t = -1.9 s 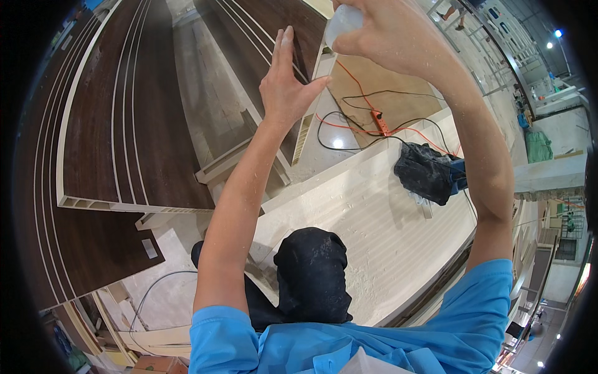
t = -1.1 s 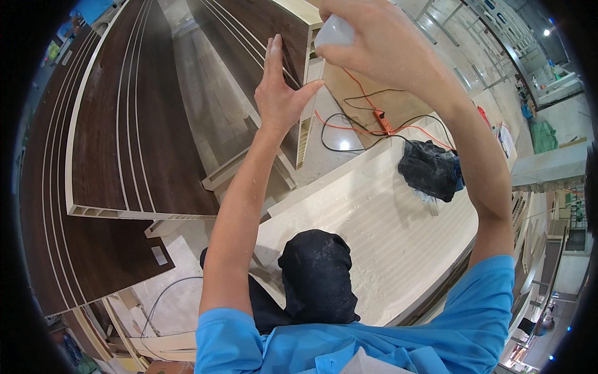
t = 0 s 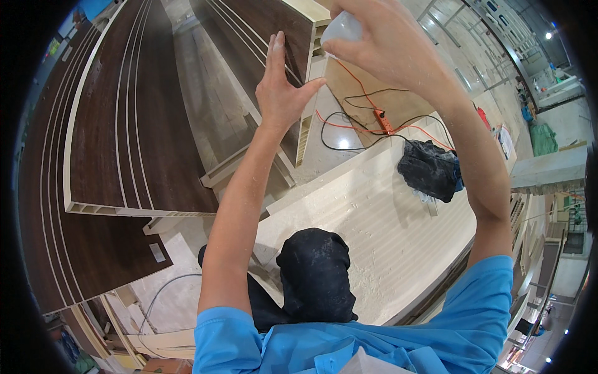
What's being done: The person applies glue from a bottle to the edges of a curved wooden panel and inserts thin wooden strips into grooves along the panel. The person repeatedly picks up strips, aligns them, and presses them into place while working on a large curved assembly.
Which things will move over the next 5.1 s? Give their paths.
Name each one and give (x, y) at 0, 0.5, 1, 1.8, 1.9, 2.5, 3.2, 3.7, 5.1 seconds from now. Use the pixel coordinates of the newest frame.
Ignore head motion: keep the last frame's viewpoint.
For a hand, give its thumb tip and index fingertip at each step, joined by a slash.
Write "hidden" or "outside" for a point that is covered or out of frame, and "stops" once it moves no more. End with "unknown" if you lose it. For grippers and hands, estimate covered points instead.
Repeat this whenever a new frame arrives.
translucent plastic glue bottle: (342, 29) (402, 128) (386, 199) (383, 204) stops
left hand: (326, 81)/(277, 33) (317, 82)/(265, 38) (310, 82)/(265, 33) (299, 72)/(258, 30) (298, 70)/(254, 29) (317, 221)/(314, 184) (230, 371)/(231, 367) (167, 371)/(171, 366) (139, 328)/(142, 324)
right hand: (342, 31)/(333, 2) (397, 131)/(407, 114) (380, 200)/(390, 190) (372, 218)/(382, 216) (369, 223)/(376, 222) (356, 224)/(355, 226) (218, 261)/(228, 255) (176, 284)/(185, 283) (234, 362)/(235, 361)

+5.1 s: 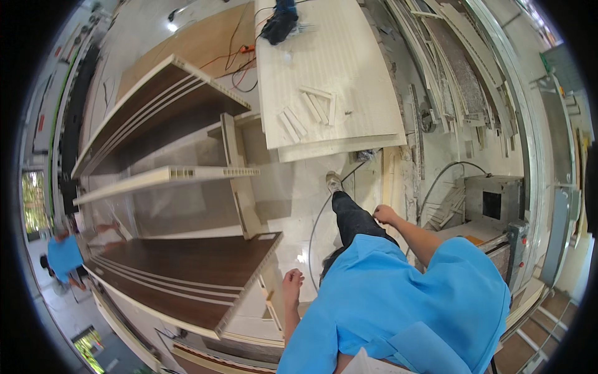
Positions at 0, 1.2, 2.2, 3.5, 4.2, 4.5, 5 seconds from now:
translucent plastic glue bottle: (287, 59) (281, 97) (409, 347) outside stops
left hand: (297, 270)/(298, 269) (279, 144)/(267, 133) (392, 324)/(410, 316) outside outside stops
right hand: (372, 216)/(375, 217) (275, 107)/(284, 98) (416, 337)/(413, 336) outside outside outside outside

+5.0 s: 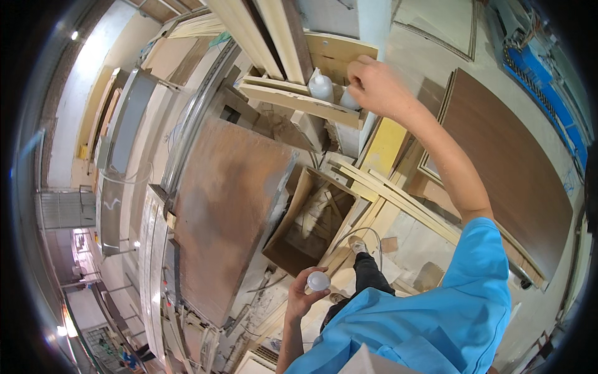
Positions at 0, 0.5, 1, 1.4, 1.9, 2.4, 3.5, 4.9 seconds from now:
translucent plastic glue bottle: (318, 281) (316, 285) (311, 293) (305, 307) (299, 309) (299, 308) (305, 294) (308, 284)
translucent plastic glue bottle: (350, 98) (351, 100) (351, 100) (351, 100) (351, 100) hidden (357, 89) (345, 85)
left hand: (330, 292)/(322, 271) (330, 296)/(319, 276) (323, 302)/(311, 284) (317, 313)/(302, 299) (309, 314)/(296, 302) (310, 312)/(297, 301) (317, 302)/(305, 286) (319, 292)/(311, 274)
right hand: (350, 82)/(355, 82) (346, 76)/(351, 79) (350, 76)/(351, 67) (367, 71)/(371, 63) (368, 65)/(377, 67) (370, 71)/(377, 57) (375, 91)/(360, 70) (356, 127)/(350, 113)

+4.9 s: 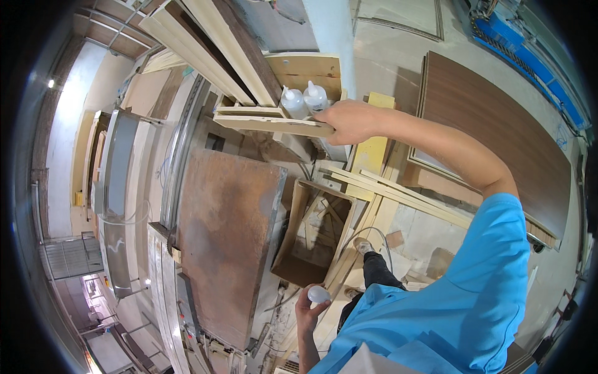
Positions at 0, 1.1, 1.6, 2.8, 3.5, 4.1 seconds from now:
translucent plastic glue bottle: (319, 296) (336, 293) (310, 314) outside outside outside
left hand: (331, 302)/(320, 286) (350, 302)/(334, 285) (324, 320)/(306, 307) outside/(292, 373) outside outside
right hand: (334, 137)/(326, 124) (335, 106)/(335, 99) (335, 90)/(336, 84) outside outside outside

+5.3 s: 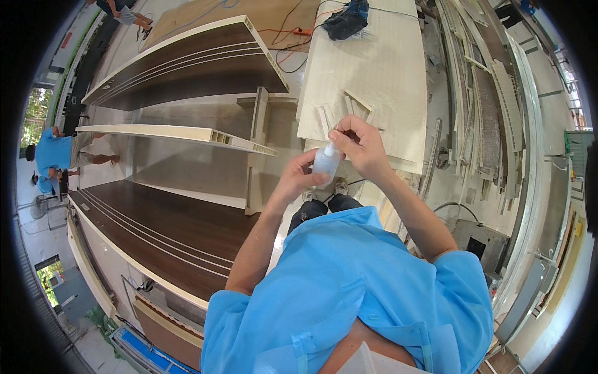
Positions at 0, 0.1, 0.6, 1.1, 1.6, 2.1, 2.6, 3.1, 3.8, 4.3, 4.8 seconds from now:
translucent plastic glue bottle: (325, 164) (330, 164) (326, 143) (364, 100) (328, 56) (308, 44) (299, 50) (272, 72) (271, 77) (272, 71) (274, 71)
thin glue nozzle tip: (334, 143) hidden hidden hidden hidden (301, 36) (282, 56) (265, 75) (265, 79) (266, 71) (268, 63)
left hand: (329, 178)/(332, 153) (335, 178)/(335, 153) (334, 156)/(328, 135) (355, 200)/(349, 202) (333, 156)/(332, 161) (255, 46)/(232, 44) (257, 40)/(224, 47) (253, 39)/(225, 44) (245, 40)/(217, 42) (249, 44)/(218, 40) (249, 36)/(219, 36)
right hand: (332, 135)/(334, 136) (335, 141)/(341, 141) (326, 146)/(330, 129) (352, 104)/(364, 96) (318, 61)/(327, 54) (302, 50)/(308, 40) (291, 56)/(294, 49) (272, 78)/(268, 67) (271, 82)/(267, 72) (271, 79)/(262, 57) (274, 78)/(263, 60)

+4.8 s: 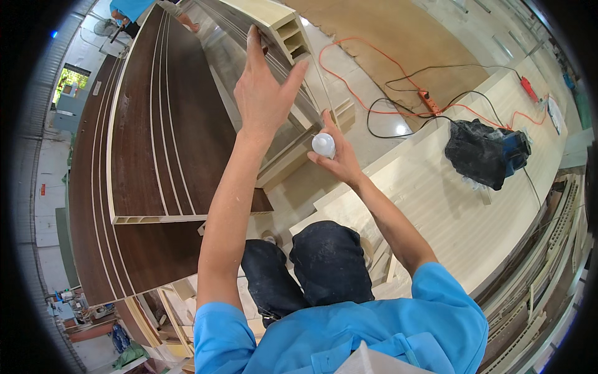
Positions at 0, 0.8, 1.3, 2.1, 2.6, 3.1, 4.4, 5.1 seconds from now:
translucent plastic glue bottle: (323, 145) (356, 128) (399, 85) (362, 46) (358, 46) (396, 63) (386, 102) (377, 90)
thin glue nozzle tip: (325, 126) (349, 109) (354, 56) (318, 47) (318, 49) (346, 49) (353, 89) (346, 83)
left hand: (308, 65)/(251, 28) (315, 67)/(263, 34) stops
right hand: (312, 156)/(324, 113) (340, 142)/(355, 117) (385, 100)/(403, 65) (362, 60)/(349, 18) (363, 60)/(346, 18) (384, 76)/(398, 50) (380, 113)/(389, 89) (376, 103)/(376, 75)

